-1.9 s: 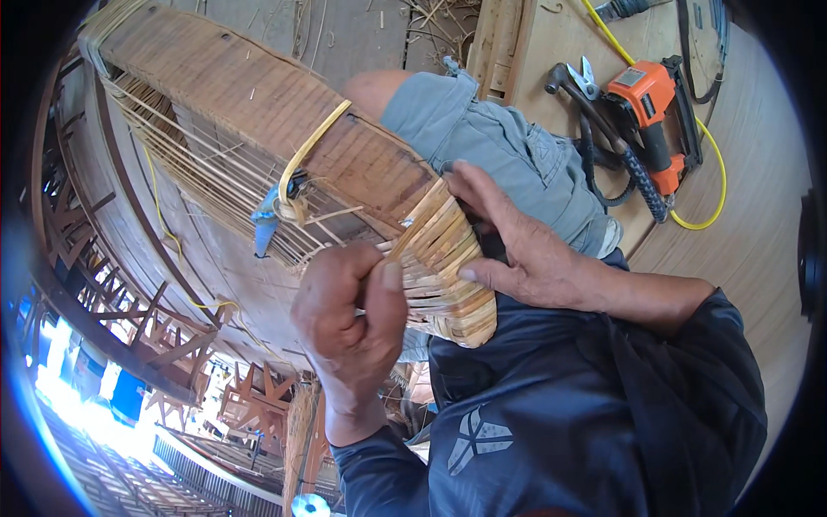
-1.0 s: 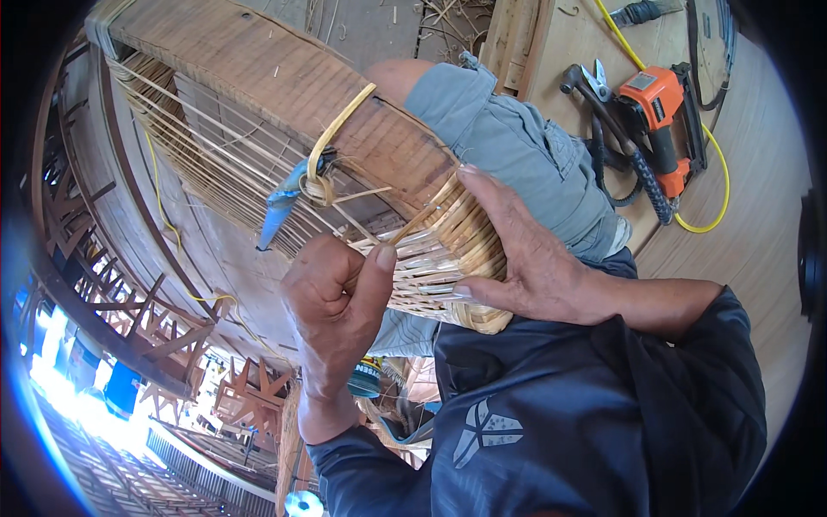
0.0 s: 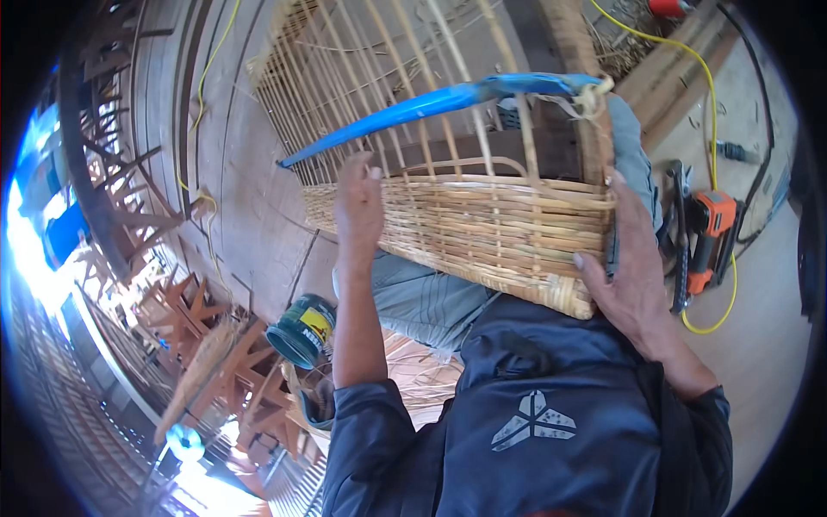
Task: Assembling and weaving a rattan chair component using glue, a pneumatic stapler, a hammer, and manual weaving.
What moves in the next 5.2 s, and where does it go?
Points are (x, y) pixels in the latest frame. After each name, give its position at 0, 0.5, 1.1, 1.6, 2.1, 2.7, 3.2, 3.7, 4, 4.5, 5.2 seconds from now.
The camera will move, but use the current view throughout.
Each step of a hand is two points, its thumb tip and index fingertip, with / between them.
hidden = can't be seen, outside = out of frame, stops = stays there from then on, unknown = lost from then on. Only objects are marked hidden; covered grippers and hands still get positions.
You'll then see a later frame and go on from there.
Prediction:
woven rattan chair panel with wooden frame and blue pipe: (420, 136) (409, 142) (440, 120) (449, 112) (507, 88) (539, 75) (551, 71) (516, 91) (500, 102) (469, 130) (414, 158)
hammer with dark wrapped handle: (681, 226) (681, 226) (681, 226) (681, 226) (681, 226) (681, 226) (671, 207) (683, 217) (650, 219) (637, 187) (607, 141)
thin rattan strand: (459, 162) (463, 159) (459, 162) (470, 154) (588, 167) (606, 165) (603, 164) (598, 170) (591, 169) (576, 174) (461, 165)
left hand: (376, 172)/(371, 156) (360, 176)/(360, 179) (335, 162)/(337, 170) (346, 167)/(346, 177) (557, 170)/(564, 155) (593, 165)/(589, 154) (589, 160)/(585, 151) (583, 167)/(577, 156) (574, 167)/(572, 157) (556, 173)/(558, 155) (361, 192)/(350, 182)
right hand: (590, 258)/(621, 178) (573, 259)/(608, 182) (575, 232)/(609, 158) (603, 205)/(613, 166) (624, 179)/(628, 158) (677, 170)/(677, 155) (685, 224)/(696, 201) (701, 234)/(689, 215) (674, 234)/(660, 227) (627, 221)/(639, 210) (571, 195)/(607, 193)

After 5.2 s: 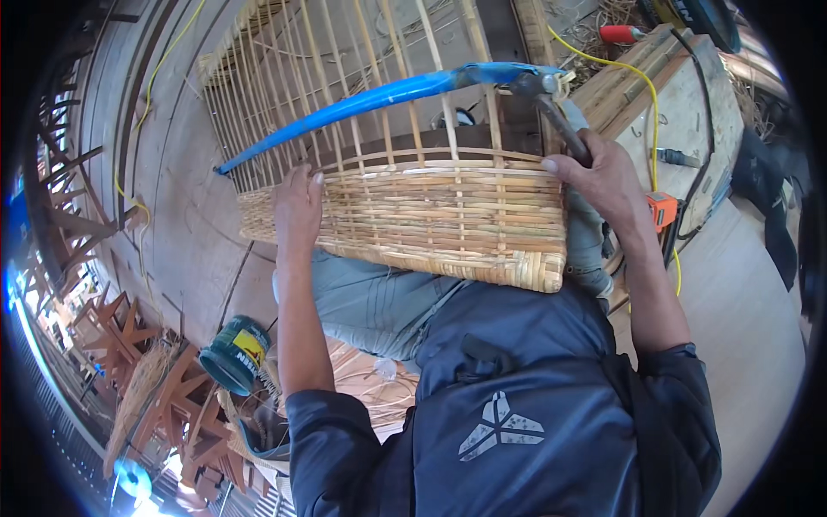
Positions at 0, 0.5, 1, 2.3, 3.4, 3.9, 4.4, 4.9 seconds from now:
woven rattan chair panel with wooden frame and blue pipe: (381, 129) (371, 128) (399, 103) (382, 125) (373, 146) (346, 159) (346, 158) (383, 126)
hammer with dark wrapped handle: (566, 132) (565, 130) (623, 265) hidden hidden hidden hidden hidden
knife with dark wrapped handle: hidden hidden hidden (644, 243) (461, 152) (367, 196) (352, 200) (680, 110)
thin rattan strand: (420, 151) (420, 148) (436, 140) (431, 145) (390, 163) (378, 174) (368, 178) hidden
left hand: (313, 174)/(301, 164) (308, 148)/(307, 155) (318, 140)/(313, 150) (318, 155)/(309, 172) (308, 172)/(309, 176) (308, 178)/(305, 182) (307, 174)/(302, 182) (444, 197)/(423, 155)
right hand: (547, 163)/(578, 166) (544, 163)/(579, 161) (620, 278)/(624, 285) (649, 267)/(656, 257) (477, 201)/(478, 210) (378, 207)/(391, 217) (366, 208)/(382, 222) (707, 163)/(676, 156)

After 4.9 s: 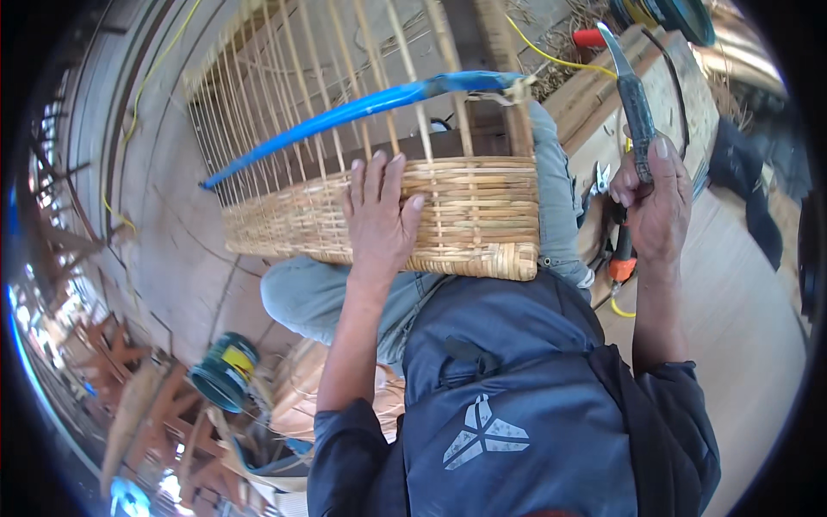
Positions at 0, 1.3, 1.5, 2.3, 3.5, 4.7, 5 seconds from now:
woven rattan chair panel with wooden frame and blue pipe: (362, 136) (502, 86) (483, 100) (382, 188) (276, 175) (271, 184) (261, 180)
knife with dark wrapped handle: (632, 97) (591, 209) (626, 182) (609, 181) (446, 191) (566, 121) hidden
left hand: (420, 200)/(400, 161) (539, 195)/(516, 148) (516, 219)/(476, 175) (387, 250)/(366, 234) (226, 233)/(227, 232) (202, 283)/(214, 284) (225, 369)/(230, 363)
right hand: (662, 141)/(632, 140) (604, 239)/(594, 237) (614, 223)/(606, 216) (586, 185)/(598, 168) (425, 243)/(456, 225) (552, 125)/(558, 126) (512, 67)/(521, 71)

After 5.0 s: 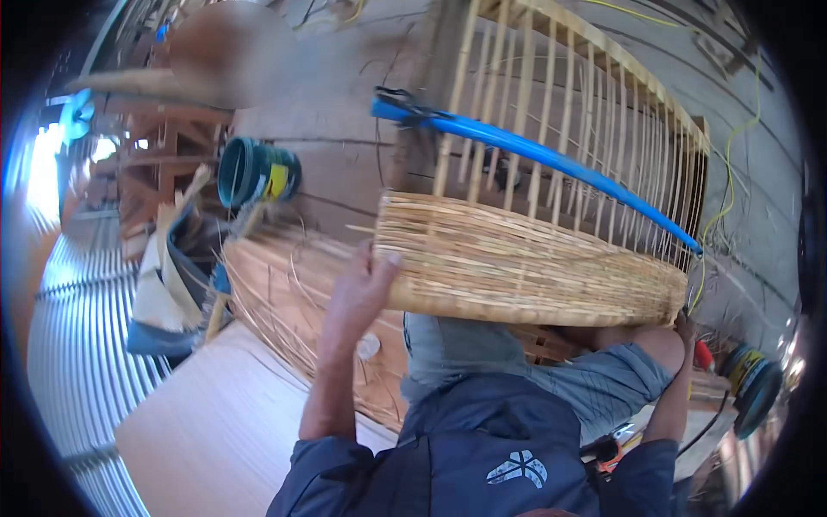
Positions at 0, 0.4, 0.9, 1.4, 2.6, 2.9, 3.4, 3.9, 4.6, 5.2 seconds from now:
woven rattan chair panel with wooden frame and blue pipe: (543, 174) (421, 216) (445, 199) (573, 210) (634, 212) (622, 210) (638, 221) (601, 214) (600, 214) (617, 220)
long loose rattan strand: hidden hidden hidden hidden (691, 248) (677, 246) (687, 260) (643, 236) (610, 230) (637, 240)
left hand: (392, 256)/(383, 247) (380, 300)/(359, 279) (384, 293)/(371, 276) (420, 268)/(407, 256) (668, 263)/(671, 247) (672, 235)/(667, 214) (654, 237)/(647, 229) (639, 231)/(630, 218) (605, 224)/(594, 211) (604, 227)/(600, 216)
right hand: (680, 312)/(678, 318) (675, 403)/(681, 406) (622, 470)/(626, 467) (678, 411)/(675, 418) (702, 258)/(701, 256) (684, 259)/(679, 254) (654, 244)/(650, 239) (641, 240)/(641, 231) (616, 233)/(616, 227) (673, 268)/(681, 240)

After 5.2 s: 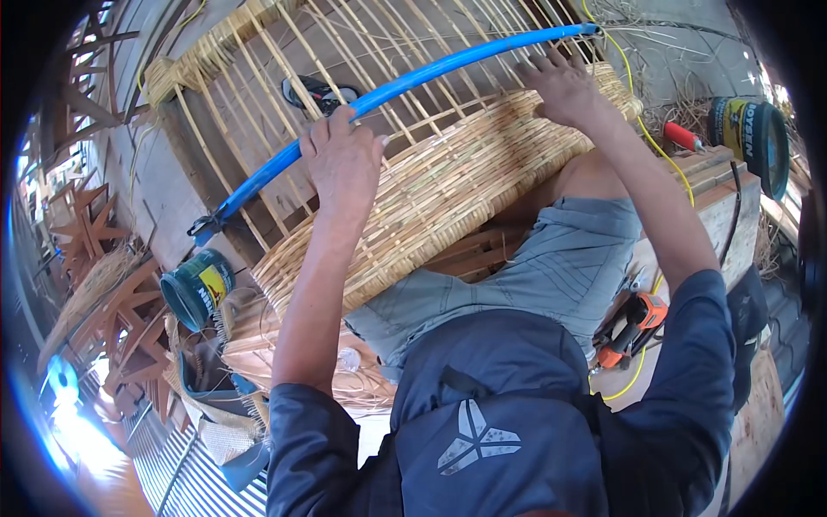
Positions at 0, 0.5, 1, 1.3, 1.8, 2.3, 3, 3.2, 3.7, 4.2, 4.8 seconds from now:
long loose rattan strand: (446, 114) (403, 132) (413, 139) (434, 138) (441, 135) (377, 153) (361, 165) (362, 166) (314, 199) (375, 166) (269, 240)
left hand: (380, 143)/(365, 136) (410, 177)/(394, 161) (377, 176)/(375, 162) (375, 172)/(375, 168) (367, 178)/(368, 169) (255, 245)/(248, 255) (298, 246)/(280, 217) (314, 217)/(300, 199) (388, 162)/(385, 157) (345, 183)/(334, 183) (355, 189)/(341, 207)
right hand: (537, 102)/(522, 63) (449, 141)/(431, 123) (475, 131)/(456, 99) (545, 124)/(522, 91) (541, 95)/(532, 96) (534, 98)/(530, 87) (494, 118)/(472, 112) (469, 124)/(452, 113) (423, 145)/(413, 136) (426, 146)/(415, 139) (451, 105)/(442, 90)

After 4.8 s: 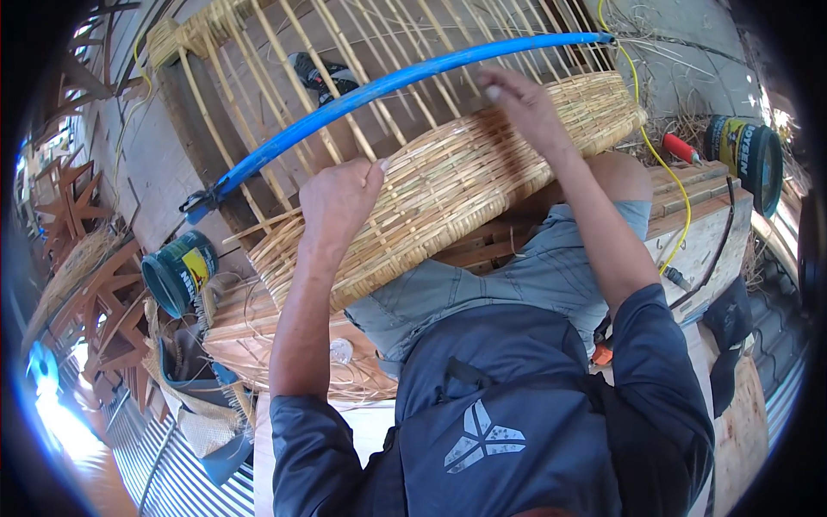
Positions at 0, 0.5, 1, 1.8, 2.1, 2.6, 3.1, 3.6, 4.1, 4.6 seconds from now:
woven rattan chair panel with wooden frame and blue pipe: (401, 110) (393, 109) (407, 106) (407, 106) (407, 106) (407, 106) (407, 106) (407, 106) (415, 103) (357, 100)
long loose rattan strand: (282, 216) (286, 202) (404, 120) (412, 152) (318, 188) (237, 272) (321, 200) (231, 279) (261, 233) (287, 185)
left hand: (384, 166)/(365, 185) (390, 155)/(368, 175) (313, 154)/(301, 150) (361, 158)/(341, 153) (244, 230)/(243, 236) (192, 296)/(191, 288) (289, 206)/(279, 208) (202, 303)/(202, 300) (248, 247)/(244, 234) (213, 246)/(224, 234)
right hand: (491, 92)/(482, 76) (572, 76)/(564, 69) (474, 115)/(466, 121) (473, 154)/(461, 151) (410, 144)/(398, 122) (286, 256)/(282, 238) (353, 193)/(347, 185) (248, 255)/(248, 232) (277, 234)/(273, 223) (648, 120)/(645, 108)

